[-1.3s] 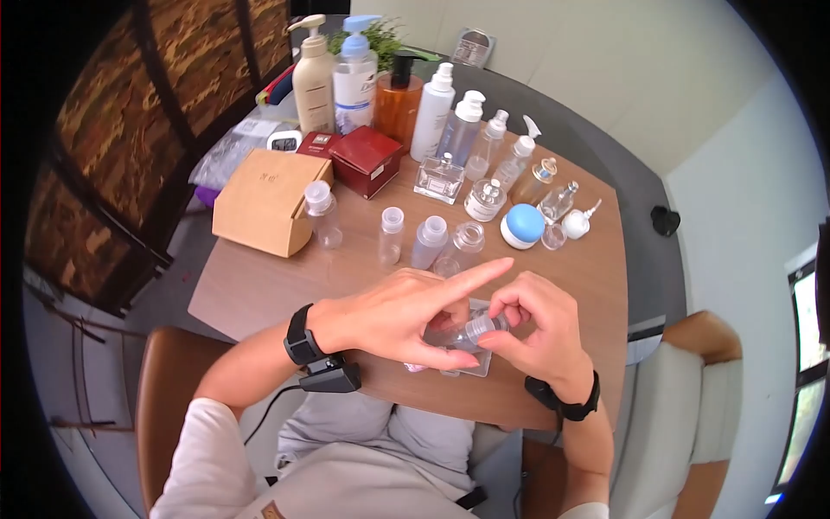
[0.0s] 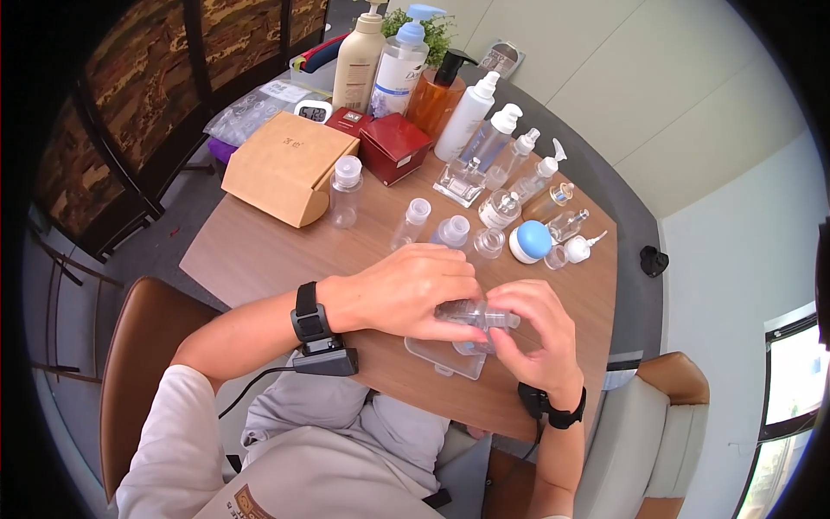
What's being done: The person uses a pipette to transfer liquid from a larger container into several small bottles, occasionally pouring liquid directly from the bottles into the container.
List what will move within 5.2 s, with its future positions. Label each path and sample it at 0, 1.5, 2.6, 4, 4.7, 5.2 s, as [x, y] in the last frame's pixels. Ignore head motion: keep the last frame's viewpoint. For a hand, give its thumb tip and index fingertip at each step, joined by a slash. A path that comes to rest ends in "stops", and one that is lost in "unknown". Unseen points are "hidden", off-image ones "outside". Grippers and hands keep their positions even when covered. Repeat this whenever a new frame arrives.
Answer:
small clear bottle with pink label: [456, 313] [463, 314] [473, 305] [475, 295] [475, 285] [487, 292]
small translucent screw cap: [502, 318] [506, 318] [561, 269] stops
left hand: [471, 335]/[469, 300] [474, 334]/[472, 299] [470, 323]/[499, 292] [461, 301]/[508, 300] [456, 293]/[506, 307] [475, 298]/[511, 314]
right hand: [486, 328]/[495, 304] [498, 328]/[504, 308] [577, 265]/[552, 267] stops

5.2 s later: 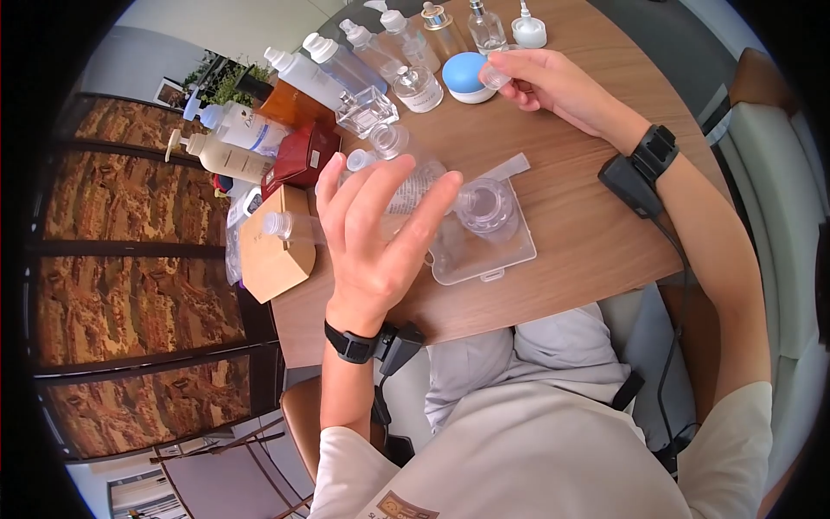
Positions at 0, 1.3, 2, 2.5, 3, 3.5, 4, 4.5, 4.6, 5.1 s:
small clear bottle with pink label: [412, 189] [465, 180] [451, 182] [423, 186] [396, 226] [420, 214] [382, 225] [399, 224] [404, 224] [404, 234]
small translucent screw cap: [493, 74] hidden [495, 80] [496, 78] [496, 78] [481, 100] [368, 189] [415, 185] [416, 185] [430, 191]
left hand: [421, 201]/[452, 183] [447, 196]/[483, 187] [439, 196]/[479, 181] [428, 194]/[453, 163] [401, 253]/[395, 181] [438, 234]/[432, 191] [408, 232]/[400, 195] [426, 237]/[410, 196] [431, 238]/[412, 194] [430, 246]/[411, 203]

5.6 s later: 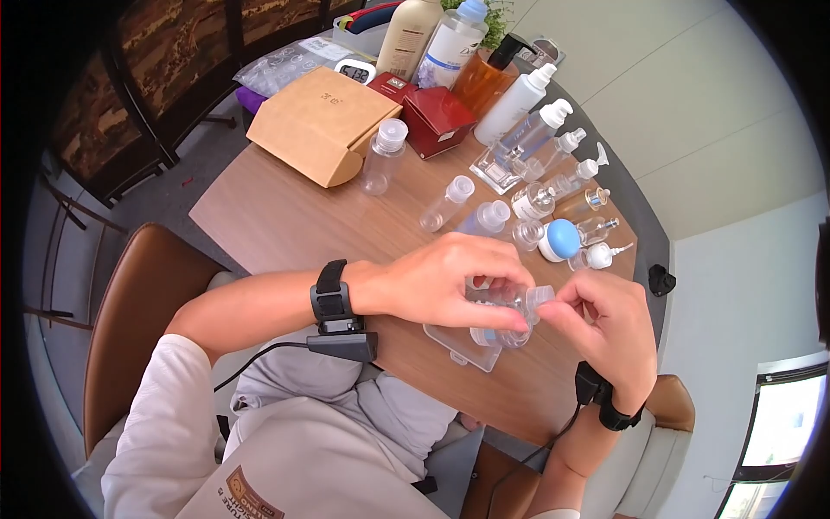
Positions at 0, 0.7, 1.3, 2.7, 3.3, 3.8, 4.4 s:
small clear bottle with pink label: [502, 298] [498, 302] [494, 309] [495, 314] [509, 328] [431, 204] [444, 205]
small translucent screw cap: [541, 300] [539, 304] [535, 312] [538, 320] [536, 312] [435, 171] [459, 180]
left hand: [509, 328]/[527, 297] [510, 331]/[526, 299] [513, 340]/[521, 307] [513, 342]/[527, 314] [499, 340]/[538, 289] [418, 198]/[449, 155] [436, 199]/[465, 174]
right hand: [540, 325]/[555, 294] [536, 321]/[551, 290] [531, 332]/[546, 296] [657, 281]/[633, 320] [613, 273]/[604, 295] [611, 274]/[599, 293] [610, 273]/[598, 291]

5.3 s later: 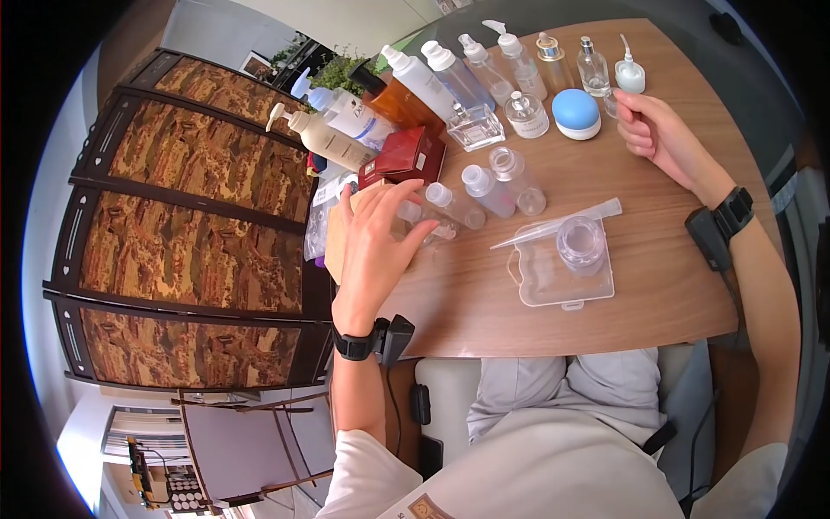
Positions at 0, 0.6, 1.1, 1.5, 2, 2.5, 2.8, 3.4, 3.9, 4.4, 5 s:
tall clear plastic bottle: [462, 210] [462, 210] [462, 210] [462, 210] [462, 211] [439, 242] [482, 265] [539, 234] [540, 227] [541, 228] [536, 222]
translucent ribbed screw cap: [438, 195] [438, 195] [438, 195] [438, 195] [441, 198] [377, 243] [431, 233] [550, 206] [561, 199] [565, 204] [552, 201]
left hand: [430, 223]/[423, 183] [431, 223]/[428, 180] [438, 224]/[427, 177] [452, 218]/[432, 181] [457, 218]/[438, 191] [420, 264]/[403, 216] [467, 275]/[466, 215] [539, 248]/[527, 190] [527, 244]/[503, 212] stops
right hand: [621, 93]/[637, 121] [620, 92]/[635, 121] [620, 93]/[635, 121] [621, 92]/[636, 122] [620, 92]/[637, 124] [619, 92]/[636, 122] [618, 93]/[635, 122] [562, 201]/[585, 185] [552, 213]/[561, 197] [563, 224]/[563, 193] [560, 217]/[536, 188]

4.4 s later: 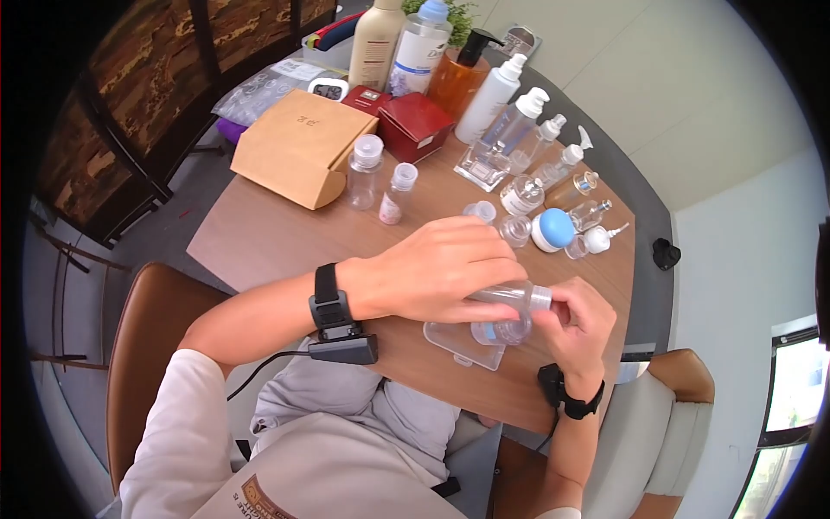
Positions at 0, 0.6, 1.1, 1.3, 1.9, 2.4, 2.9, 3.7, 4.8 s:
translucent ribbed screw cap: [539, 298] [537, 292] [538, 296] [540, 301] [540, 299] [602, 271] [617, 257] stops
right hand: [526, 309]/[546, 292] [529, 303]/[542, 278] [528, 304]/[538, 278] [530, 309]/[542, 283] [529, 306]/[542, 279] [598, 278]/[599, 255] [631, 261]/[618, 250] stops

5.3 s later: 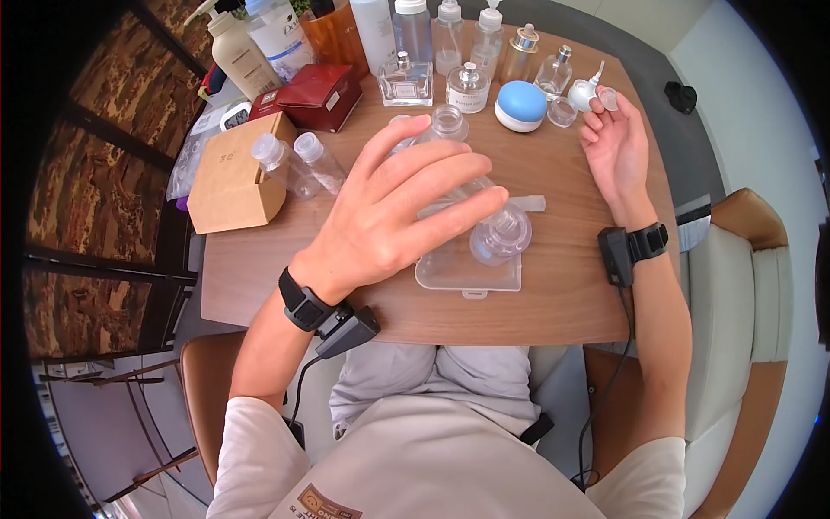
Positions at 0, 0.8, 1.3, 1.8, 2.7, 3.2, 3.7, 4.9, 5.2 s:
tall clear plastic bottle: [460, 192] [455, 168] [456, 119] [541, 161] [607, 152] outside [440, 12] [462, 71] [479, 97]
translucent ribbed screw cap: [607, 98] [606, 98] [607, 100] [598, 98] [567, 153] [526, 6] outside [571, 36] [590, 74]
left hand: [455, 205]/[496, 196] [473, 213]/[496, 212] [460, 214]/[487, 215] [440, 173]/[456, 140] [456, 113]/[455, 84] [483, 58]/outside [466, 73]/[430, 23] [477, 107]/[471, 36] [495, 126]/[492, 63]

